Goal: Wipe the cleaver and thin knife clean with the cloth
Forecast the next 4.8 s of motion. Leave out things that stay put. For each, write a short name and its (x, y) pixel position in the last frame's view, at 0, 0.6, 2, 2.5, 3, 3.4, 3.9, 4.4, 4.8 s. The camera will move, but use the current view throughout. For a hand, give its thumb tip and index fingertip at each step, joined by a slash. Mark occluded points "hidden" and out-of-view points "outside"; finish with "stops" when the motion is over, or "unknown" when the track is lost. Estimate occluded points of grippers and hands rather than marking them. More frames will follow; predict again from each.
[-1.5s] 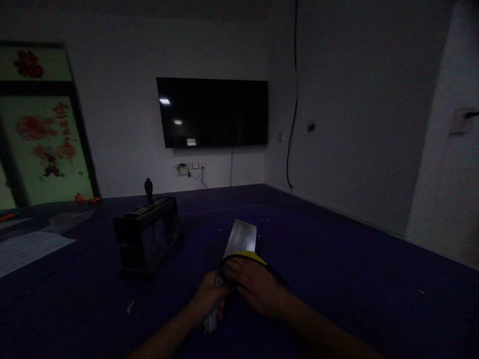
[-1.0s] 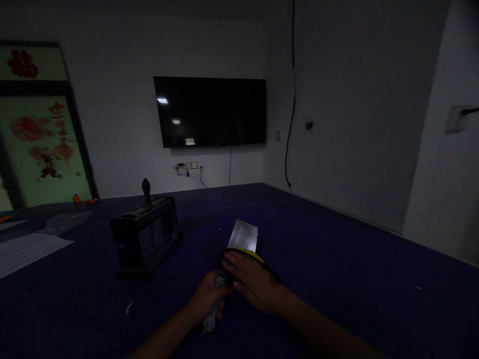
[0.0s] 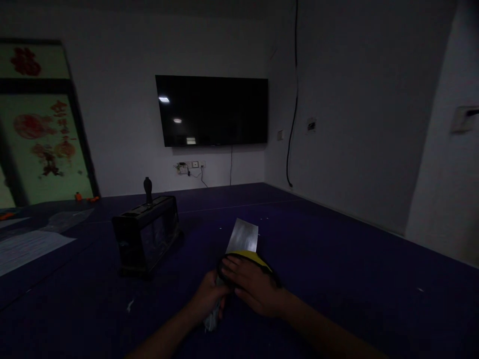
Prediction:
steel cleaver with grey handle: (239, 248) (235, 264) (243, 270) (239, 266) (235, 245) (233, 246) (229, 246) (227, 246) (238, 246)
yellow and dark grey cloth: (253, 261) (260, 253) (272, 252) (269, 252) (257, 259) (254, 261) stops
left hand: (233, 289)/(230, 292) (237, 291)/(232, 285) (238, 299)/(235, 292) (237, 293)/(232, 287) (232, 282)/(227, 281) (230, 278)/(228, 279) (228, 277)/(225, 277) (227, 275)/(225, 277) (234, 284)/(231, 285)
right hand: (237, 295)/(222, 272) (243, 266)/(234, 246) (254, 247)/(249, 230) (251, 253)/(246, 236) (239, 281)/(226, 263) (238, 289)/(223, 270) stops

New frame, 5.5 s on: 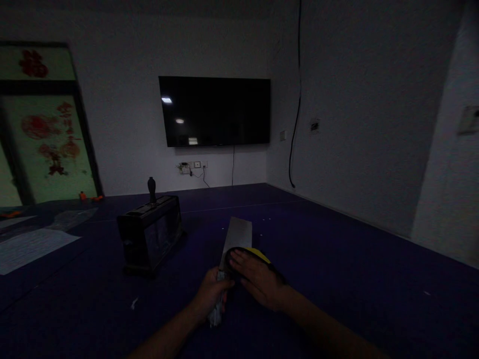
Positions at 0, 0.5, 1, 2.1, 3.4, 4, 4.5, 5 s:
steel cleaver with grey handle: (236, 244) (235, 263) (232, 260) (238, 260) (240, 263) (244, 266) (236, 261) (246, 270)
yellow and dark grey cloth: (258, 259) (261, 263) (261, 263) hidden (270, 257) (271, 255) (269, 254) (275, 256)
left hand: (235, 282)/(230, 279) (240, 289)/(234, 285) (237, 283)/(231, 282) (238, 288)/(233, 284) (238, 294)/(235, 287) (238, 299)/(235, 291) (235, 291)/(232, 286) (238, 302)/(237, 294)
right hand: (243, 282)/(228, 263) (245, 268)/(234, 250) (245, 270)/(234, 253) unknown

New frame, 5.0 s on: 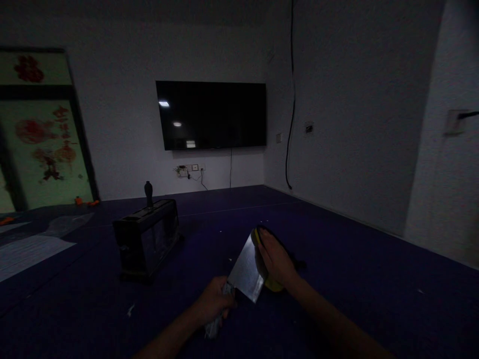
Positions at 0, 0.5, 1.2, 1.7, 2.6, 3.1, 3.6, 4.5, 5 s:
steel cleaver with grey handle: (244, 272) (228, 259) (223, 253) (226, 250) (218, 244) (160, 180) (131, 183) (135, 180) hidden
yellow and dark grey cloth: (272, 257) (262, 256) (255, 266) (254, 266) (259, 278) (254, 278) (255, 278) (254, 277) (256, 270)
left hand: (236, 306)/(235, 297) (229, 288)/(226, 284) (222, 276)/(220, 278) (225, 281)/(223, 281) (219, 271)/(215, 269) (147, 185)/(126, 179) (114, 154)/(108, 158) (127, 157)/(128, 162) unknown
right hand: (259, 245)/(256, 231) (243, 268)/(234, 252) (238, 293)/(223, 278) (235, 294)/(219, 275) (251, 271)/(239, 254) (245, 272)/(234, 259) (243, 274)/(232, 263) (242, 277)/(230, 267) (241, 276)/(229, 267)

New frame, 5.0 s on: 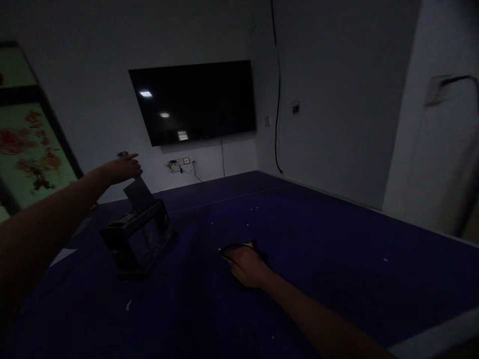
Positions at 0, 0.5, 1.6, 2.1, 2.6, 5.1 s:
yellow and dark grey cloth: (244, 256) (244, 254) (242, 255) (242, 262) (239, 268) (243, 279)
thin knife with black handle: (128, 201) (128, 201) (116, 174) (181, 209) (223, 253) (228, 252)
right hand: (231, 263)/(220, 256) (231, 267)/(219, 258) (232, 267)/(219, 257) (232, 259)/(224, 257) (238, 242)/(226, 260) (228, 263)/(225, 260)

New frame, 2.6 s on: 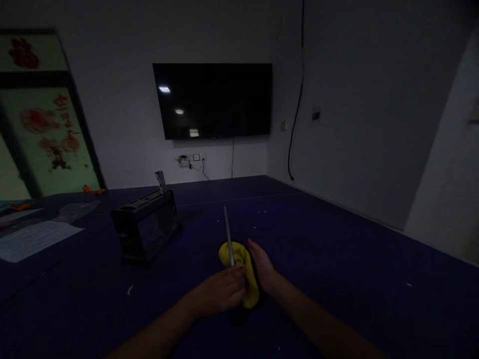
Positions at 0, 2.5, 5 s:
yellow and dark grey cloth: (242, 269) (247, 282) (249, 275)
left hand: (244, 296)/(247, 291) (243, 278)/(242, 290) (243, 277)/(242, 290)
right hand: (245, 243)/(230, 260) (233, 263)/(230, 260) (238, 247)/(236, 249)

